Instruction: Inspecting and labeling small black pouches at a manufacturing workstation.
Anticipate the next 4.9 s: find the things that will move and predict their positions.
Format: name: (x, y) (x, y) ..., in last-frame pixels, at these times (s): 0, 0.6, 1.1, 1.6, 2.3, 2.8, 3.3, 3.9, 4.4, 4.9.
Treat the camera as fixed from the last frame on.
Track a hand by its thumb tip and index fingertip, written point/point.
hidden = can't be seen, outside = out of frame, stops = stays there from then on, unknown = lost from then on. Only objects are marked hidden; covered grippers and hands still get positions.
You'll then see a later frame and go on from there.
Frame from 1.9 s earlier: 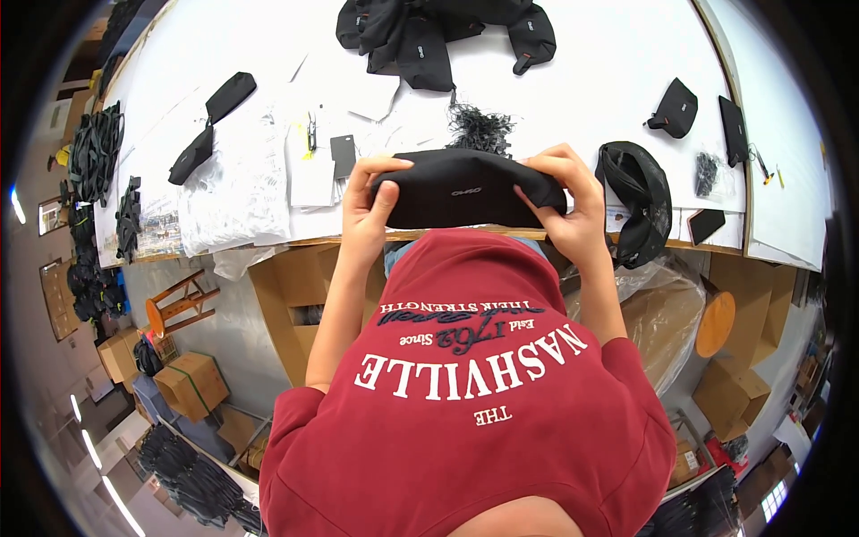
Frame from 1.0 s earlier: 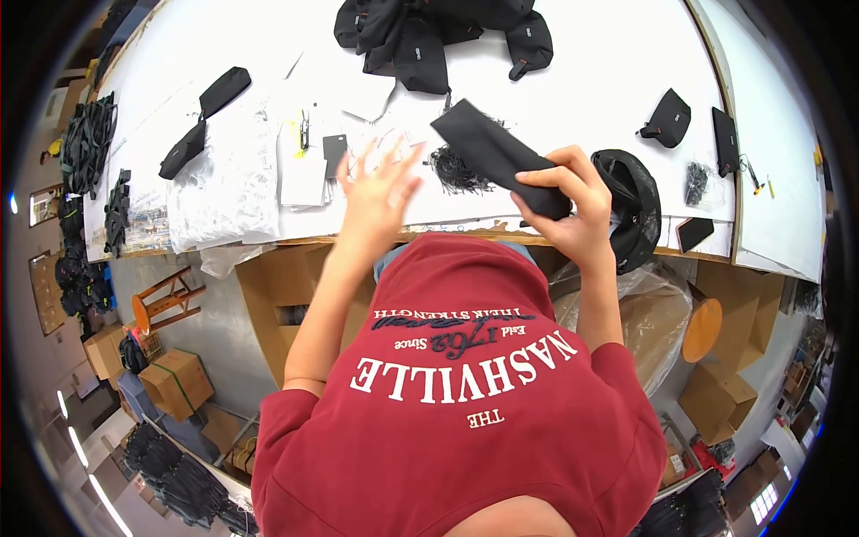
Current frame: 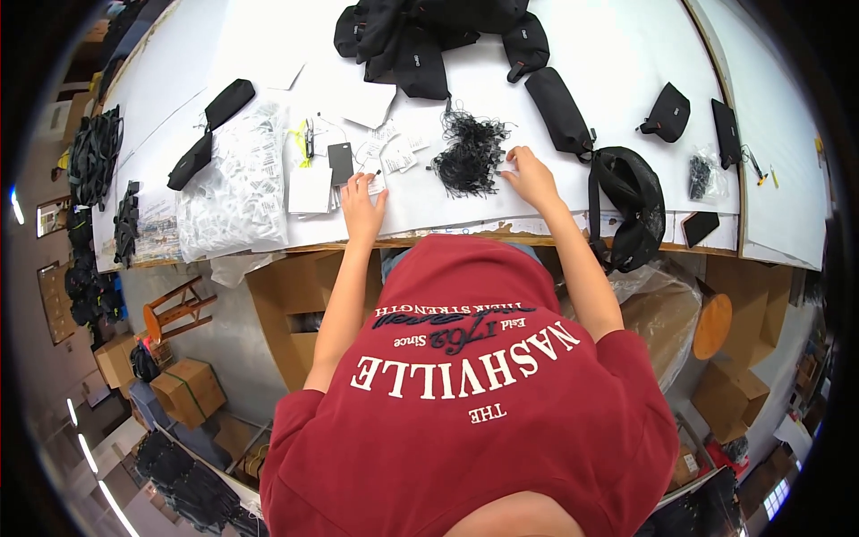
black zip pouch: hidden hidden hidden hidden hidden hidden hidden outside (387, 2) (451, 151)
black zip pouch: hidden hidden hidden hidden hidden hidden hidden hidden outside (419, 116)
black hang tag with white card: hidden hidden hidden (317, 170) (381, 179) (446, 210) (459, 202) (470, 198) (502, 191) (514, 226)
thin black tag string: hidden (519, 167) (510, 172) (514, 168) (477, 181) (457, 174) (465, 165) (486, 166) (519, 154) (532, 192)
left hand: (384, 193)/(371, 176) (346, 186)/(319, 176) (328, 183)/(307, 178) (320, 177)/(311, 171) (373, 176)/(368, 157) (444, 202)/(449, 171) (451, 192)/(455, 163) (429, 96)/(409, 76) (364, 60)/(347, 43) (414, 156)/(431, 128)
right hand: (504, 174)/(512, 163) (533, 169)/(538, 169) (511, 178)/(518, 173) (514, 164)/(515, 166) (481, 182)/(481, 181) (463, 184)/(470, 180) (470, 175)/(472, 175) (487, 160)/(486, 170) (524, 158)/(522, 166) (535, 197)/(533, 205)

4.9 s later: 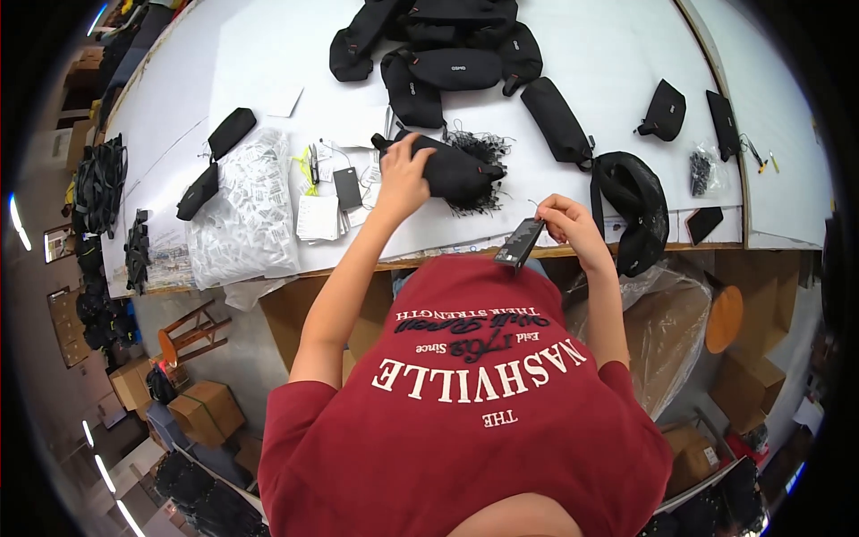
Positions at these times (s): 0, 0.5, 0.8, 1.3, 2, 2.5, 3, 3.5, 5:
black zip pouch: (454, 173) (427, 169) (430, 186) (410, 213) (407, 224) (408, 229) (414, 237) (471, 270) (463, 347)
black zip pouch: (419, 153) (390, 206) stops
black hang tag with white card: (519, 243) (519, 240) (506, 240) (452, 248) (437, 206) (441, 213) (451, 193) (422, 212) (445, 251)
thin black tag string: (536, 208) (534, 206) (503, 203) (431, 222) (448, 224) (450, 227) (457, 208) (484, 227) hidden
left hand: (418, 178)/(433, 150) (491, 183)/(489, 167) (459, 211)/(457, 203) (421, 229)/(421, 223) (436, 234)/(435, 233) (443, 234)/(443, 236) (422, 211)/(421, 203) (460, 243)/(459, 205) (445, 316)/(442, 301)
right hand: (539, 214)/(537, 221) (540, 208)/(536, 214) (504, 207)/(507, 205) (439, 234)/(439, 225) (460, 218)/(457, 209) (456, 221)/(458, 209) (457, 218)/(461, 205) (517, 205)/(500, 179) (503, 271)/(470, 235)

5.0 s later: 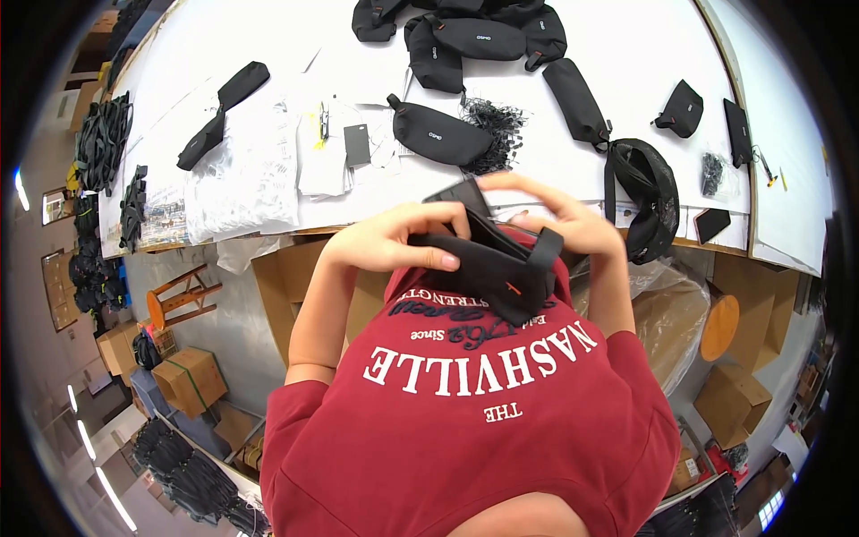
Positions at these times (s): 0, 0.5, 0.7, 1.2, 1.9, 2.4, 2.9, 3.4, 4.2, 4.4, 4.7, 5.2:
black zip pouch: (490, 273) (481, 227) (423, 200) (457, 236) (483, 192) (485, 214) (497, 164) (441, 126) (482, 177) (479, 184) (467, 196) (431, 131)
black hang tag with white card: (459, 200) (537, 176) (565, 169) (505, 125) (468, 167) hidden hidden hidden hidden hidden hidden hidden
small white sachet: hidden hidden hidden hidden hidden (371, 120) (413, 86) hidden hidden hidden hidden hidden
left hand: (455, 267)/(451, 253) (448, 231)/(470, 209) (401, 202)/(416, 182) (436, 244)/(433, 237) (458, 206)/(457, 192) (388, 124)/(379, 122) (415, 93)/(400, 87) (429, 117)/(426, 99) (484, 134)/(487, 126) (478, 134)/(485, 127) (469, 110)/(485, 103) (406, 45)/(424, 41)
right hand: (518, 227)/(486, 187) (496, 210)/(484, 176) (549, 168)/(562, 161) (525, 121)/(509, 142) (496, 185)/(514, 182) (509, 227)/(549, 216) (518, 194)/(534, 189) (478, 157)/(487, 139) (539, 114)/(546, 108) (540, 116)/(546, 111) (513, 128)/(522, 115) (475, 206)/(480, 196)

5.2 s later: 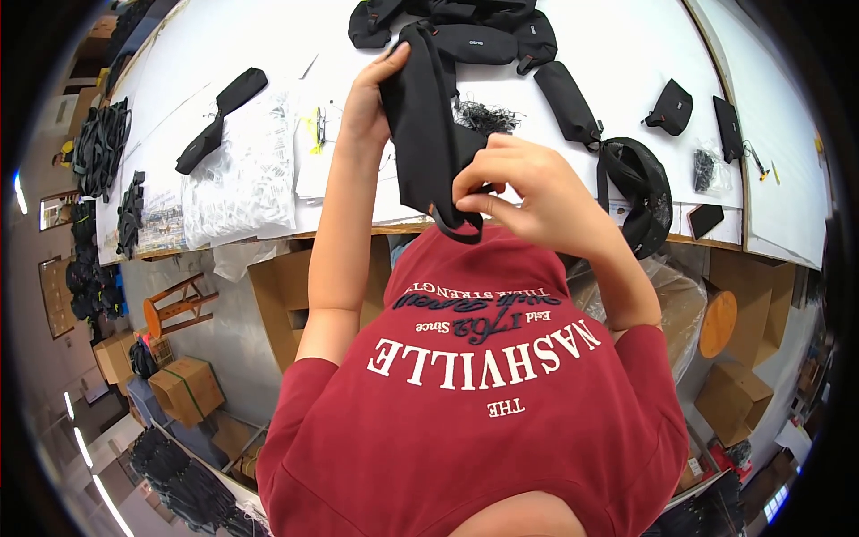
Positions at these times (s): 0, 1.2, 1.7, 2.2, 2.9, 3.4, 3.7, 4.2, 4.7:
black zip pouch: (425, 128) (462, 173) (562, 81) (581, 94) stops
black hang tag with white card: hidden hidden hidden hidden (319, 168) (324, 172) (313, 160) (464, 179) (458, 181)
thin black tag string: hidden hidden hidden hidden (522, 120) (514, 124) (508, 130) (476, 137) (468, 145)
left hand: (400, 49)/(418, 46) (417, 169)/(416, 139) (418, 161)/(417, 147) (353, 178)/(334, 163) (314, 166)/(310, 161) (327, 173)/(319, 168) (311, 155)/(306, 152) (457, 154)/(464, 134) (456, 157)/(461, 142)
right hand: (470, 201)/(474, 191) (509, 175)/(510, 136) (592, 116)/(596, 101) (514, 167)/(517, 160) (523, 120)/(525, 114) (517, 135)/(522, 119) (512, 140)/(515, 123) (482, 142)/(495, 112) (472, 147)/(473, 157)

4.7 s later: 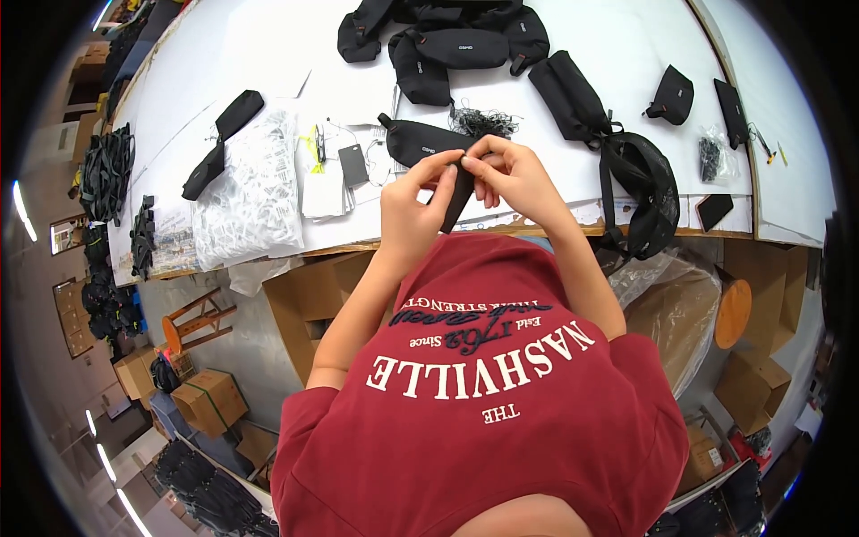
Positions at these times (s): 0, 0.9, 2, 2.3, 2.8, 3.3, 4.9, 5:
black zip pouch: (423, 142) (432, 150) (448, 174) (457, 191) (459, 206) (443, 221) (448, 210) (426, 188)
black hang tag with white card: (455, 196) (474, 193) (483, 190) (487, 197) (488, 207) (460, 210) (460, 175) (455, 192)
thin black tag string: (463, 158) (491, 163) (467, 165) (463, 168) (468, 180) (455, 177) (456, 200) (453, 204)
left hand: (451, 172)/(455, 156) (396, 122)/(378, 136) (435, 163)/(433, 160) (442, 174)/(441, 170) (446, 180)/(445, 178) (442, 187)/(444, 181) (450, 194)/(444, 176) (443, 176)/(442, 162)
right hand: (466, 161)/(469, 169) (496, 160)/(492, 173) (475, 178)/(476, 171) (487, 182)/(488, 173) (497, 193)/(491, 189) (449, 214)/(452, 196) (463, 194)/(476, 177) (462, 200)/(477, 182)

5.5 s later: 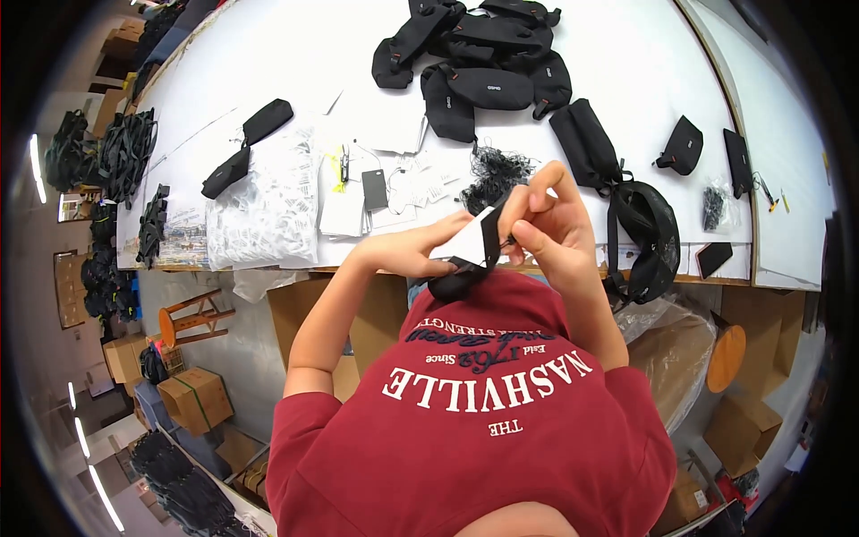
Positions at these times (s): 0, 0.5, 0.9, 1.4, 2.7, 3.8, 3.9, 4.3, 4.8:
black zip pouch: (456, 278) (436, 265) (436, 261) (396, 266) (345, 256) (336, 248) (342, 250) (370, 237) (415, 267)
black hang tag with white card: (481, 238) (508, 240) (502, 227) hidden hidden hidden hidden hidden (549, 204)
left hand: (461, 269)/(483, 240) (426, 264)/(420, 253) (425, 261)/(417, 255) (390, 278)/(387, 274) (339, 267)/(341, 266) (331, 261)/(348, 258) (335, 259)/(352, 260) (365, 251)/(374, 257) (409, 304)/(410, 297)
right hand: (516, 224)/(540, 204) (536, 219)/(557, 202) (530, 212)/(549, 191) (400, 206)/(380, 189) (374, 229)/(363, 219) (379, 219)/(381, 201) (395, 219)/(399, 203) (433, 212)/(440, 188) (544, 222)/(550, 215)

